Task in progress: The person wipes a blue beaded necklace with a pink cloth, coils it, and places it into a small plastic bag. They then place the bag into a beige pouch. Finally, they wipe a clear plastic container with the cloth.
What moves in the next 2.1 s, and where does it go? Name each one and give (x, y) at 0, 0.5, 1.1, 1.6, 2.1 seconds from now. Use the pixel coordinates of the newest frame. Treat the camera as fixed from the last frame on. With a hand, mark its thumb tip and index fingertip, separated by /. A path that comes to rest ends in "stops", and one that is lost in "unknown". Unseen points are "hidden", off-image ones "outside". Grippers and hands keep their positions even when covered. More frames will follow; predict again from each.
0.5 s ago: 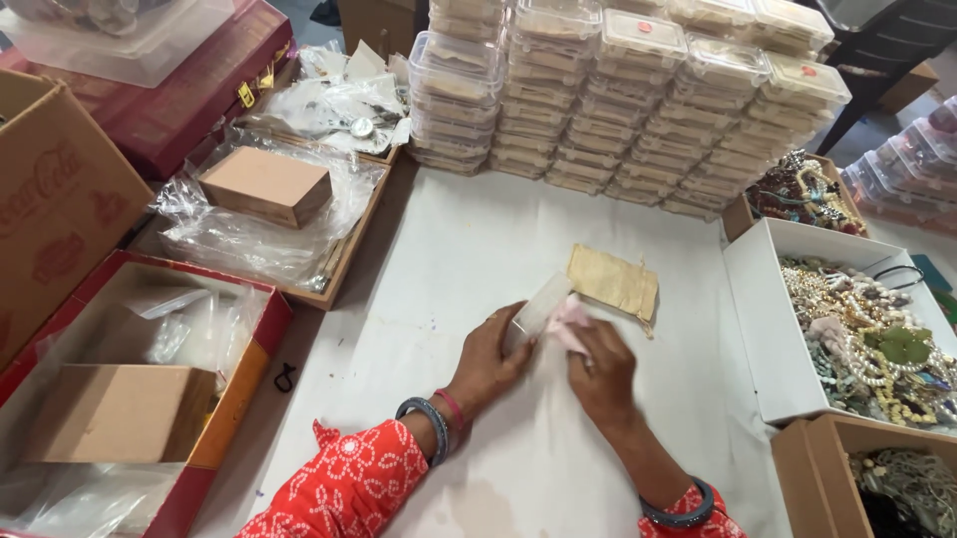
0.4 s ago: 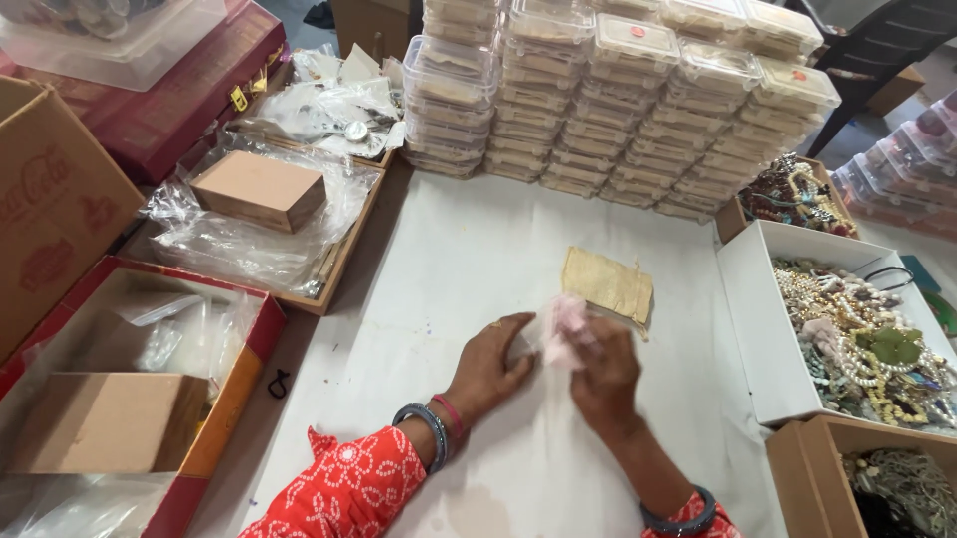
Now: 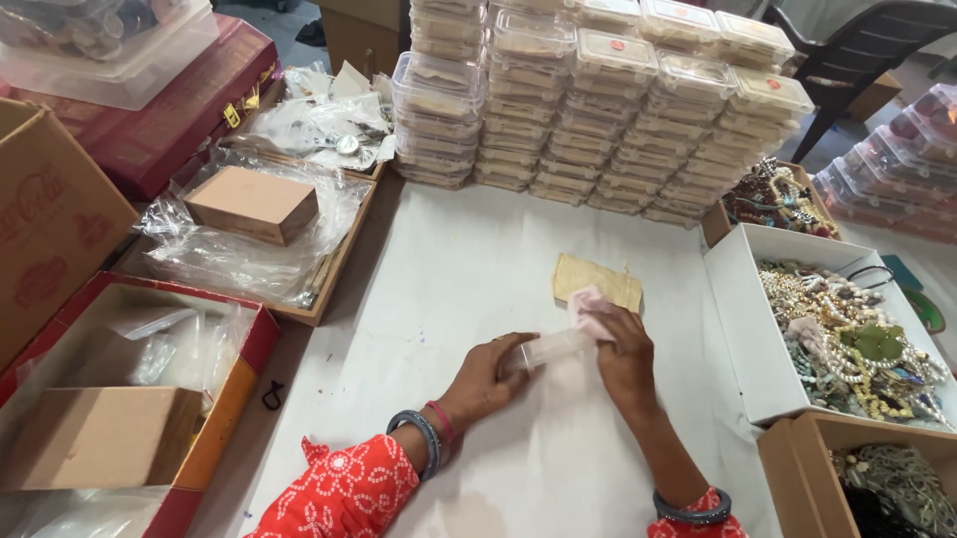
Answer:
clear plastic container with red dot: (553, 350) (519, 323) (521, 327) (528, 331) (537, 328)
pink cloth: (589, 311) (585, 357) (642, 379) (695, 400) (695, 400)
left hand: (527, 371)/(536, 335) (489, 314)/(468, 283) (496, 317)/(490, 295) (492, 310)/(494, 300) (524, 349)/(499, 290)
right hand: (603, 334)/(587, 308) (590, 366)/(582, 339) (637, 378)/(652, 343) (541, 374)/(549, 323) (558, 363)/(561, 322)

